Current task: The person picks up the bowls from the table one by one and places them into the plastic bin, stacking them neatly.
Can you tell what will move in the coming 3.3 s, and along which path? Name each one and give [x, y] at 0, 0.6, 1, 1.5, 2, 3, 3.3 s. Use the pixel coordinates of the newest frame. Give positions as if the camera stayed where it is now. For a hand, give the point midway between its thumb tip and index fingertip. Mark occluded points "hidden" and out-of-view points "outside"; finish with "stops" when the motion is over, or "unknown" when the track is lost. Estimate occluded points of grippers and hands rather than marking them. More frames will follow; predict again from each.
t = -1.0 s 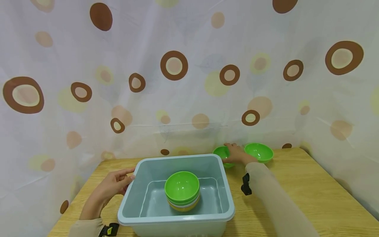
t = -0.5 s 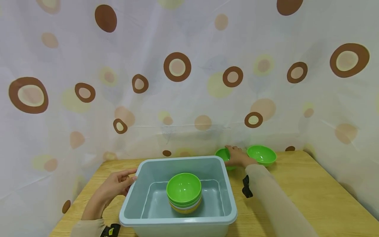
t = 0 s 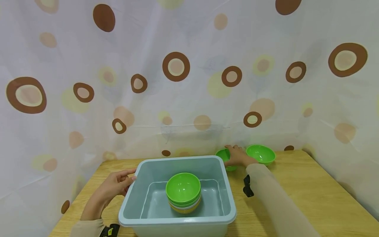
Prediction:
green plastic bowl: [227, 159] [230, 159] [232, 156] [234, 154] [233, 151] [227, 140] [224, 139]
right hand: [225, 154] [227, 154] [229, 152] [230, 151] [229, 148] [223, 137] [220, 137]

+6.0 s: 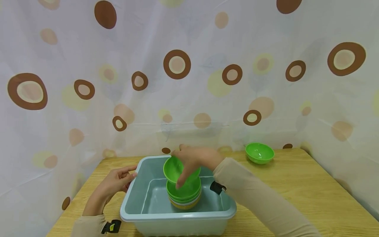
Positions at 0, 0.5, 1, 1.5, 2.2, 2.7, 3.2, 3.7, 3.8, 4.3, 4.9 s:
green plastic bowl: [181, 170] [183, 176] [183, 181] stops
right hand: [178, 168] [180, 174] [180, 177] [179, 179] [179, 180] [180, 180] [182, 174] [187, 163] [188, 159] [203, 142] [224, 130]

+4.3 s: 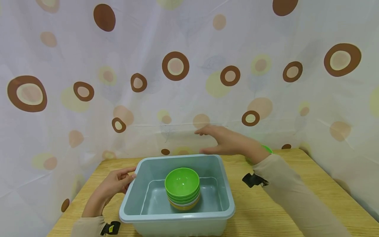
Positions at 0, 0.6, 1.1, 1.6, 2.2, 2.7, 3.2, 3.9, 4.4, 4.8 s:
right hand: [202, 142] [222, 130] [239, 129] [249, 132] [255, 140] [256, 147] [257, 149] [256, 149] stops

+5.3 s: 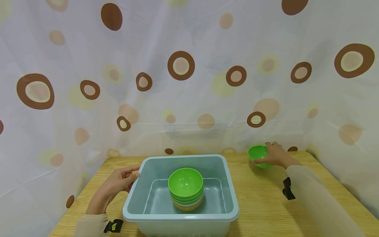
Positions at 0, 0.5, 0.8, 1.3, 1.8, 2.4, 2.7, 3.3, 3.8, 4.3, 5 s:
green plastic bowl: [262, 157] [259, 155] [256, 151] [252, 146] [243, 140] [222, 136] [208, 135] [184, 153] [179, 169] [181, 174] [184, 179]
right hand: [261, 152] [258, 151] [256, 149] [252, 143] [244, 139] [225, 136] [211, 136] [188, 150] [183, 166] [184, 171] [183, 176]

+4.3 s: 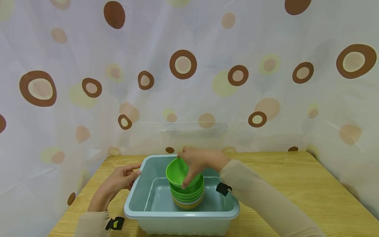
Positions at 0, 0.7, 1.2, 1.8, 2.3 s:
green plastic bowl: [182, 172] [184, 177] stops

